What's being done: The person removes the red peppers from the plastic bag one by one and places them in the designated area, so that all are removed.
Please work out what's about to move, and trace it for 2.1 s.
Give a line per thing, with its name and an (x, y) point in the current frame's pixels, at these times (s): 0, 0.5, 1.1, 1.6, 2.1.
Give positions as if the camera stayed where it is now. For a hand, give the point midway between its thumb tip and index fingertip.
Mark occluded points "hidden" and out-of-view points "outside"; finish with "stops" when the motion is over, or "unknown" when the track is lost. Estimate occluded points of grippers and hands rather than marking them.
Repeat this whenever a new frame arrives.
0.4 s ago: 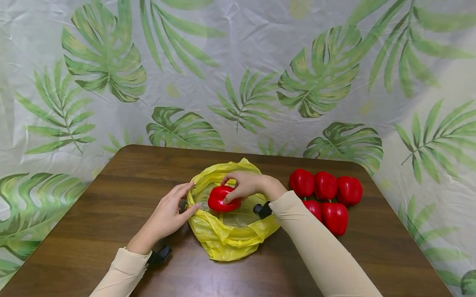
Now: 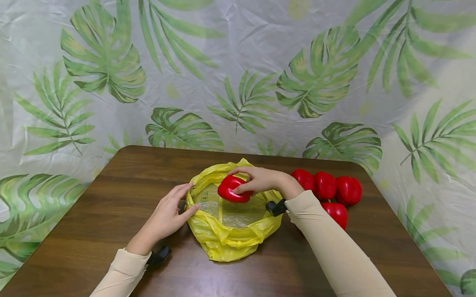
red bell pepper: (234, 189) (256, 182) (286, 178) (316, 180) (349, 194)
right hand: (234, 184) (258, 176) (290, 171) (324, 173) (358, 188)

